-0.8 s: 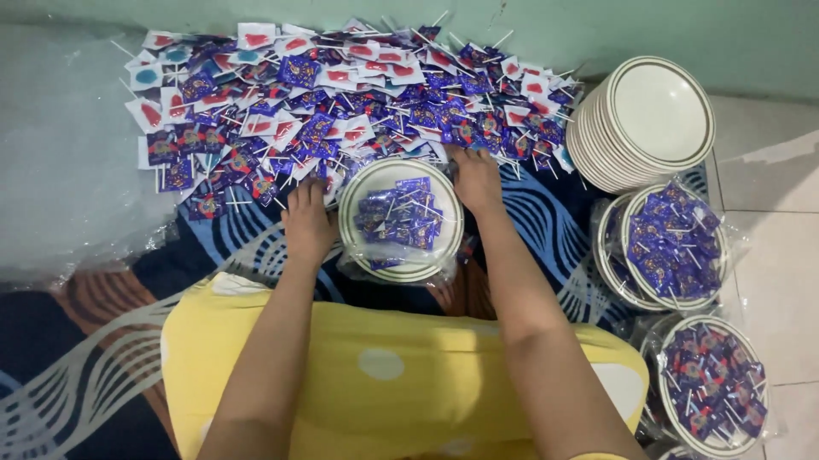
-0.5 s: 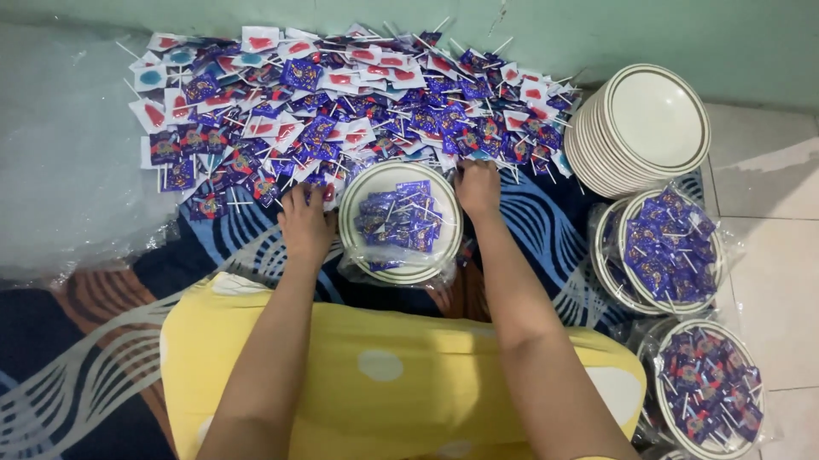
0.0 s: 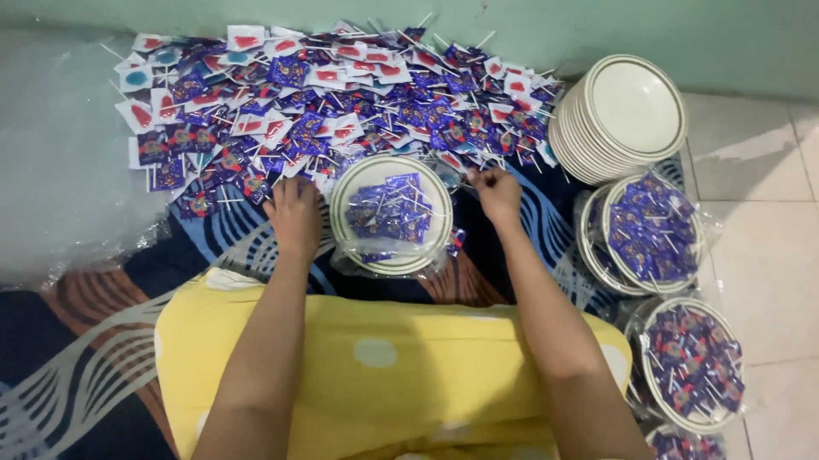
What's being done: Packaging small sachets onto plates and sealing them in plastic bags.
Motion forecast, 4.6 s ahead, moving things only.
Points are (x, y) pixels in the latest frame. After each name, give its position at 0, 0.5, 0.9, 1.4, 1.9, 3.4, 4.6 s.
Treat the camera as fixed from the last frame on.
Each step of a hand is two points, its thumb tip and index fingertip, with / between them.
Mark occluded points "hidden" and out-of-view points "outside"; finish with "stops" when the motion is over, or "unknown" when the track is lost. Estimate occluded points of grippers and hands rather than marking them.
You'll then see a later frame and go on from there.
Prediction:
purple lollipop sachet: (471, 179) (410, 280) (377, 251) (371, 246) (379, 252) (379, 252) hidden
left hand: (315, 196)/(313, 197) (304, 203)/(304, 204) (307, 215)/(306, 210) (301, 210)/(303, 189) (290, 201)/(281, 194) (293, 214)/(296, 200) (365, 257)/(386, 242)
right hand: (471, 174)/(479, 181) (432, 289)/(438, 286) (388, 259)/(390, 254) (386, 219)/(384, 214) (426, 259)/(422, 249) (412, 268)/(413, 260) (397, 283)/(395, 280)

